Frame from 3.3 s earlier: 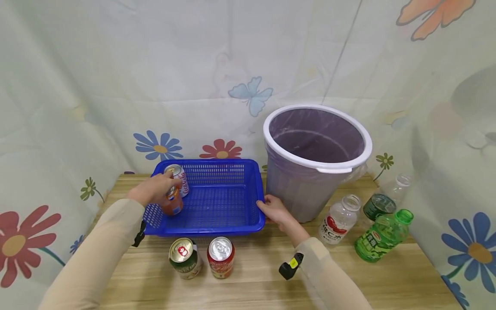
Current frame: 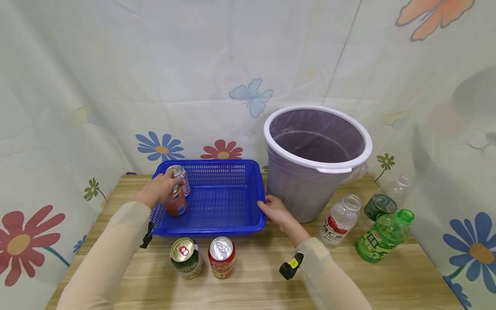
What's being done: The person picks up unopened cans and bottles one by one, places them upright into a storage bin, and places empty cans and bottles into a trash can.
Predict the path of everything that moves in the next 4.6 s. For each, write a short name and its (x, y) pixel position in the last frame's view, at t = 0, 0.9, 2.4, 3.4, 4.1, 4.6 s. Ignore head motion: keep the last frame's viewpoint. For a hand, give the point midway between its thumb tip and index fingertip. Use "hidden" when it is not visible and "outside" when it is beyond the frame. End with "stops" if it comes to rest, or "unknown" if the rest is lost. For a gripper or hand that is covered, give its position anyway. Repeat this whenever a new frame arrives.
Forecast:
left hand: (185, 191) (180, 186) (186, 209) (200, 235) (203, 253) (201, 257)

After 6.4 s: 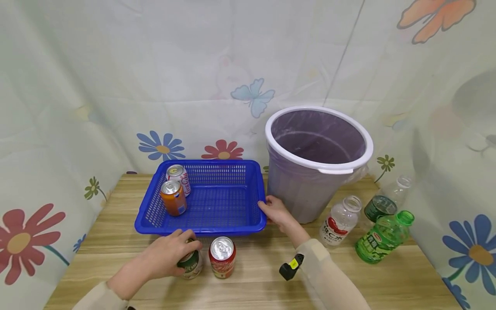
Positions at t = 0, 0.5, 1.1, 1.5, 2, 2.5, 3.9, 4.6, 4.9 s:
dark green can with gold top: (189, 260) (189, 260) (188, 260) (186, 260) (183, 259) (176, 253) (153, 227) (154, 212) (155, 210)
left hand: (199, 257) (198, 259) (198, 259) (196, 258) (191, 257) (186, 252) (161, 225) (164, 209) (164, 207)

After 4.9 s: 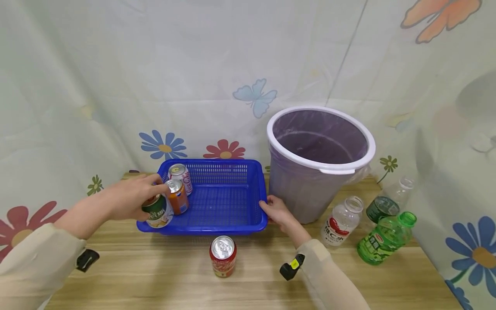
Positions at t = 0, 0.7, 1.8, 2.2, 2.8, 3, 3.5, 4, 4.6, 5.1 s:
dark green can with gold top: (157, 208) (161, 205) (168, 209) (170, 211) stops
left hand: (166, 206) (170, 202) (178, 206) (179, 208) (180, 212) (180, 213) (181, 212) (181, 212) (180, 209) (180, 208)

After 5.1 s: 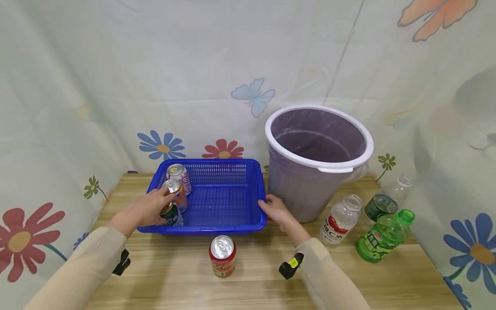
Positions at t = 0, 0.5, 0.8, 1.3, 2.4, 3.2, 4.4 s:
left hand: (178, 208) (177, 207) (179, 208) (188, 217) (220, 246) (237, 255) (234, 257)

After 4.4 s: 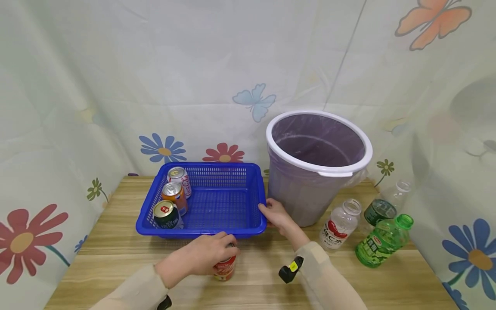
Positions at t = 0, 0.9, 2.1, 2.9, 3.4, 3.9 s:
red drink can: (224, 262) (225, 263) (226, 263) (224, 262) (219, 256) (213, 247)
left hand: (234, 260) (235, 261) (234, 264) (232, 262) (226, 258) (220, 249)

